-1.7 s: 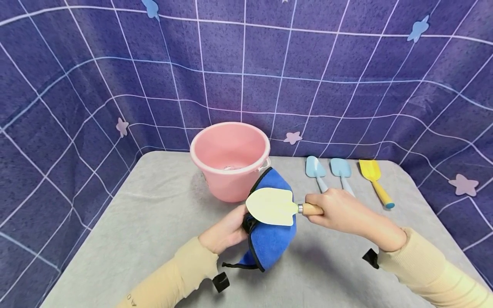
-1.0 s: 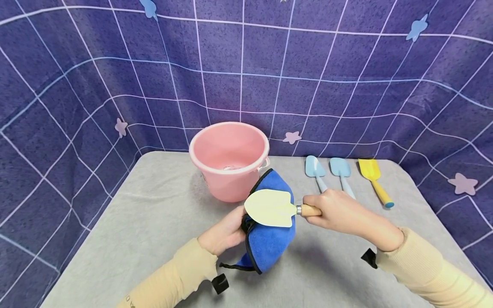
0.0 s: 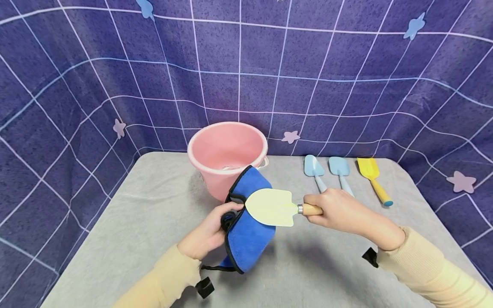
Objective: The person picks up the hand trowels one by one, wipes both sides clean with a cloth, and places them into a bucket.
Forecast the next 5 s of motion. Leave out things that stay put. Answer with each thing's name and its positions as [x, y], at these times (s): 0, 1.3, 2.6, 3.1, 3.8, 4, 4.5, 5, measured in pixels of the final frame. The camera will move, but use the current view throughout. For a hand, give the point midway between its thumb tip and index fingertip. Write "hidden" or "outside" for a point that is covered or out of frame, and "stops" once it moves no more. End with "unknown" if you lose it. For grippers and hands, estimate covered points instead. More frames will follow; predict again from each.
blue cloth with black trim: [248, 227] [212, 221] [214, 207] [221, 207] [222, 211] [223, 213] [225, 214] [227, 215]
pale green trowel with wooden handle: [281, 208] [283, 211] [263, 150] [248, 129] [233, 141] [229, 147] [228, 162] [228, 166]
left hand: [240, 207] [201, 210] [208, 206] [213, 211] [217, 215] [217, 216] [219, 217] [221, 218]
right hand: [309, 213] [310, 215] [287, 162] [268, 141] [243, 144] [238, 149] [233, 161] [231, 168]

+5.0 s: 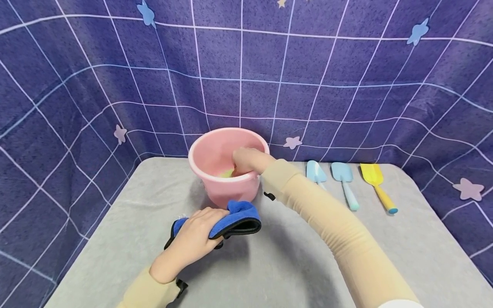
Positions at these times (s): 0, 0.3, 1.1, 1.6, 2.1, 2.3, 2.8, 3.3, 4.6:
right hand: [232, 174] [233, 176] [238, 172] [251, 154] [284, 146] [297, 148] [318, 164] [323, 183] [324, 192]

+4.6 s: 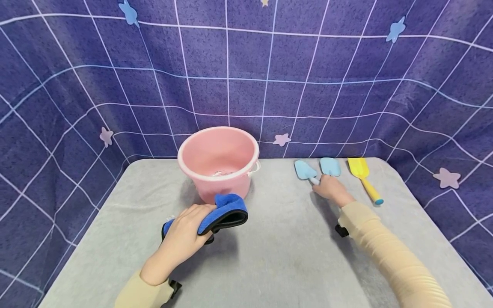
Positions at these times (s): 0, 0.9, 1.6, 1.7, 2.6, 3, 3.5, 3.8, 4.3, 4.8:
blue cloth with black trim: [216, 216] [214, 215] [206, 211] [205, 210] [208, 204] [214, 205] [228, 203] [228, 200] [229, 198] [238, 208]
light blue pointed trowel: [310, 176] [316, 170] [317, 160] [315, 160] [295, 178] [283, 195] [280, 208] [279, 214] [279, 217] [282, 223]
left hand: [210, 221] [208, 220] [199, 216] [197, 215] [196, 208] [198, 206] [218, 202] [227, 200] [237, 200] [244, 214]
right hand: [313, 187] [323, 179] [330, 172] [330, 172] [314, 190] [303, 203] [295, 216] [294, 219] [292, 221] [292, 225]

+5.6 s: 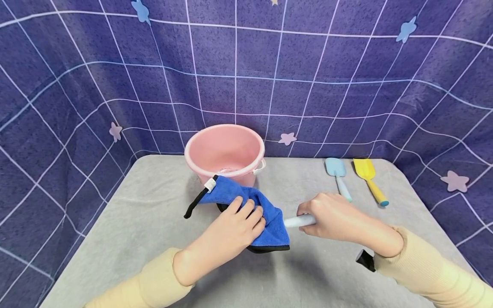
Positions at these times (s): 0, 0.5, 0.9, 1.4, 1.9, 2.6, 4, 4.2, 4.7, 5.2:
blue cloth with black trim: [250, 210] [248, 208] [242, 206] [235, 205] [229, 208] [220, 212] [212, 209] [219, 207] [239, 205] [246, 204]
left hand: [252, 219] [251, 218] [246, 216] [239, 215] [232, 216] [221, 219] [203, 209] [209, 204] [236, 205] [252, 206]
right hand: [297, 225] [297, 223] [299, 221] [302, 219] [305, 218] [311, 219] [308, 222] [306, 222] [299, 221] [299, 220]

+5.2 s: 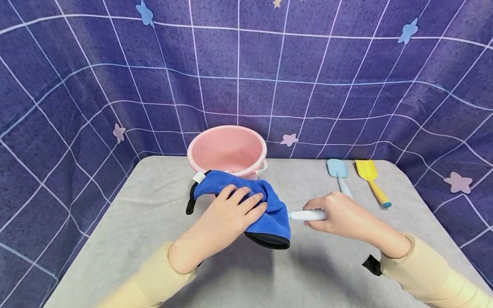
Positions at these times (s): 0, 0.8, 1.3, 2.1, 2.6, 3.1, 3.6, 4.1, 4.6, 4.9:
blue cloth with black trim: [248, 204] [253, 207] [252, 207] [241, 202] [230, 198] [219, 199] [215, 204] [207, 209] [205, 212] [208, 205]
left hand: [255, 207] [259, 213] [258, 214] [248, 208] [236, 202] [224, 203] [217, 207] [204, 211] [199, 212] [200, 207]

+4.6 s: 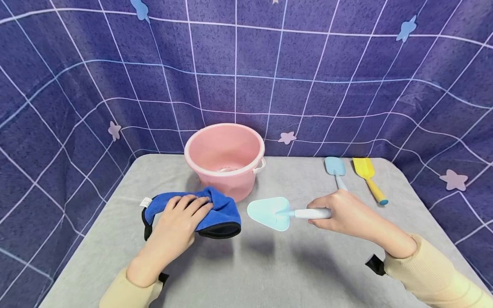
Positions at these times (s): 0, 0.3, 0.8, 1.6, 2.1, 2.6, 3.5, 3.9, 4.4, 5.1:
blue cloth with black trim: [203, 211] [205, 204] [234, 202] [249, 203] [248, 205] [245, 205] [231, 201] [222, 196] [214, 198] [206, 209]
left hand: [196, 212] [198, 206] [230, 202] [256, 205] [253, 208] [250, 208] [237, 204] [229, 200] [220, 202] [210, 211]

